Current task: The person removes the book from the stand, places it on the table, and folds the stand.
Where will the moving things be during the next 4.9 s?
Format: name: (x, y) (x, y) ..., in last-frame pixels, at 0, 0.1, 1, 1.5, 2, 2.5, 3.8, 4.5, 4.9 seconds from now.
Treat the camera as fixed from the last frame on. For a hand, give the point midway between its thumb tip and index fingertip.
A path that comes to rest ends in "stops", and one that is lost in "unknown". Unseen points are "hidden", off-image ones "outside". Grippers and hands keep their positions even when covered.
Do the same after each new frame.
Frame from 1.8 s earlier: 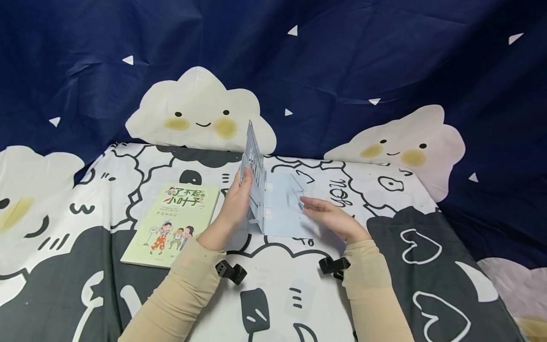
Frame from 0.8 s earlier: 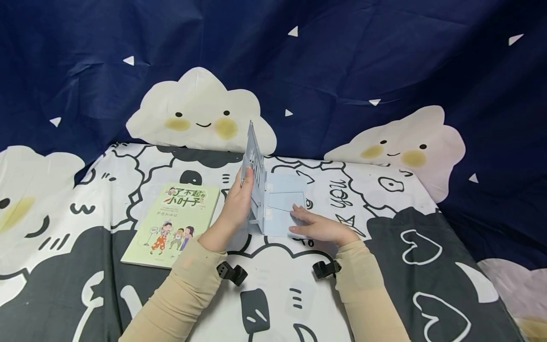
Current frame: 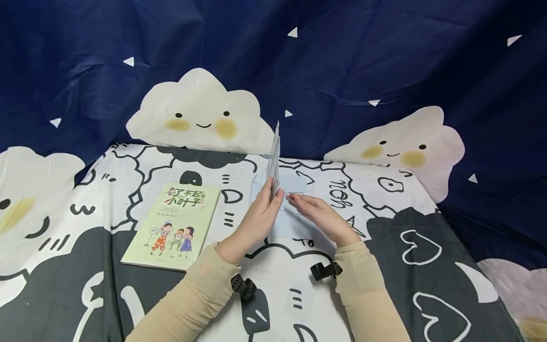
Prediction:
light blue folding book stand: (277, 188) (277, 188) (284, 181) (288, 183) (292, 190) (294, 192) (295, 198) (294, 201) (294, 203)
left hand: (282, 182) (282, 182) (299, 200) (299, 199) (294, 210) (296, 215) unknown
right hand: (298, 197) (298, 193) (307, 176) (320, 170) (327, 174) (334, 176) (339, 192) (340, 196) (340, 198)

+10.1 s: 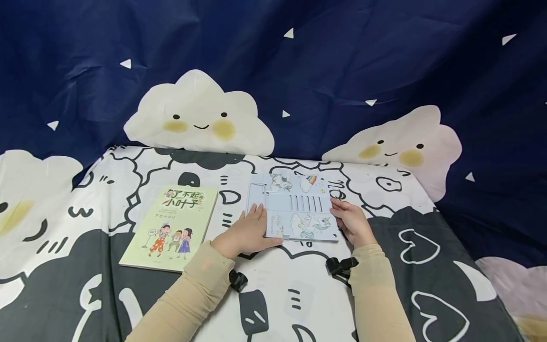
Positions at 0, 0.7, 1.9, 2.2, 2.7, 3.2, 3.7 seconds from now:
left hand: (280, 224) (285, 229) (297, 197) (294, 180) stops

